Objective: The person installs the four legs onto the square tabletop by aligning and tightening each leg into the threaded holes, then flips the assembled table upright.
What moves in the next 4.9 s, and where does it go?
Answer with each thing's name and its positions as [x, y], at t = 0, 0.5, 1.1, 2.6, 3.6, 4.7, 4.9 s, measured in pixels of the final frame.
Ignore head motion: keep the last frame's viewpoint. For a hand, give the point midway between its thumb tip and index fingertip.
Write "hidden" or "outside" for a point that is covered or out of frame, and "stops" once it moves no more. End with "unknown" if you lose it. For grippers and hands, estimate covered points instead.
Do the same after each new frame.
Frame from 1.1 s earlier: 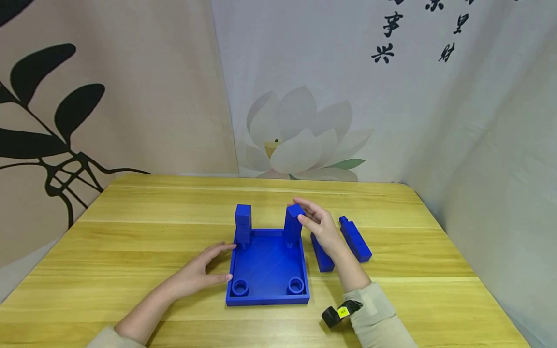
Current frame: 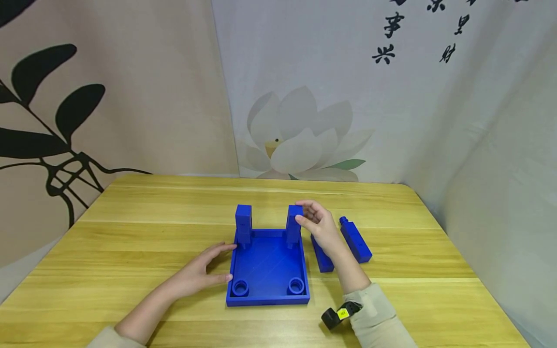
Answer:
right hand: [290, 210] [291, 210] [290, 211] [340, 230] [353, 241] [355, 247] [358, 245]

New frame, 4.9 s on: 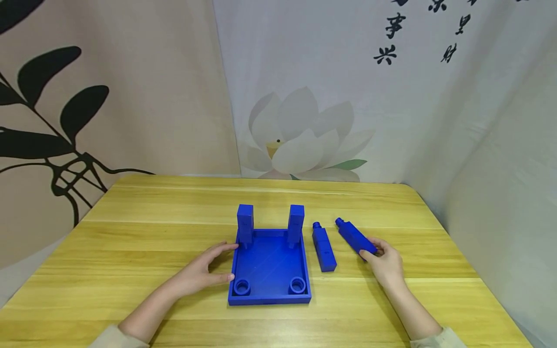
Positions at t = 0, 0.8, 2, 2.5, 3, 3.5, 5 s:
blue square table leg: [357, 240] [365, 233] [359, 229] [345, 224] [318, 233] [294, 239] [243, 268]
right hand: [359, 245] [368, 234] [364, 222] [346, 214] [319, 219] [289, 227] [231, 254]

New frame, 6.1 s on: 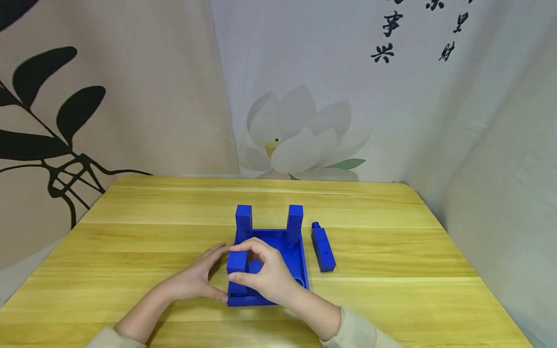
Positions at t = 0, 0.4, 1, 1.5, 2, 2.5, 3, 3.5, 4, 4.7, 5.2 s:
right hand: [224, 261] [229, 260] [231, 257] [231, 257] [231, 259] [231, 252] [230, 255] stops

